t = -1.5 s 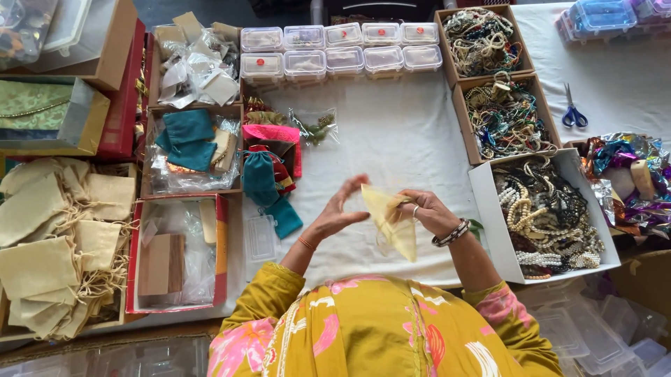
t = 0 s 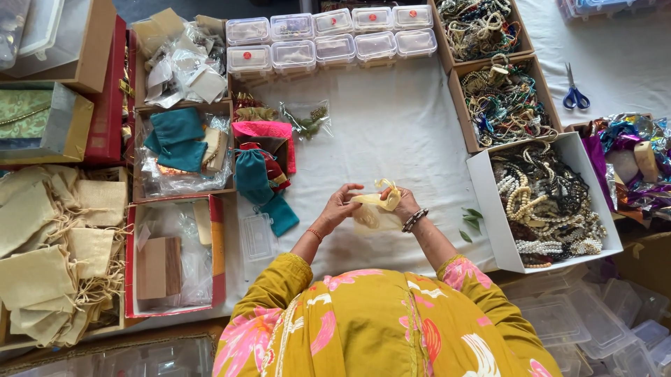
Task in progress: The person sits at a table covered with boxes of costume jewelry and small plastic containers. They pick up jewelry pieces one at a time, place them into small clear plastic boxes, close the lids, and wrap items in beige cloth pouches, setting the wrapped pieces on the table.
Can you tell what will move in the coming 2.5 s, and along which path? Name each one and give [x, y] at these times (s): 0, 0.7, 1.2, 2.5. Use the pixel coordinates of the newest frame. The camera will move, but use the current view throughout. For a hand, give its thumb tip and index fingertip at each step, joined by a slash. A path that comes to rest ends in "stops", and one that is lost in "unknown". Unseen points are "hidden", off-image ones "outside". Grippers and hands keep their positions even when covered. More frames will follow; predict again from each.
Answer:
beige cloth drawstring pouch: [375, 208] [372, 209] [373, 217] [333, 199]
left hand: [359, 202]/[365, 194] [353, 194]/[358, 196] [363, 213]/[363, 202] [322, 204]/[318, 198]
right hand: [380, 200]/[382, 197] [379, 198]/[381, 197] [402, 192]/[403, 181] [392, 194]/[389, 192]

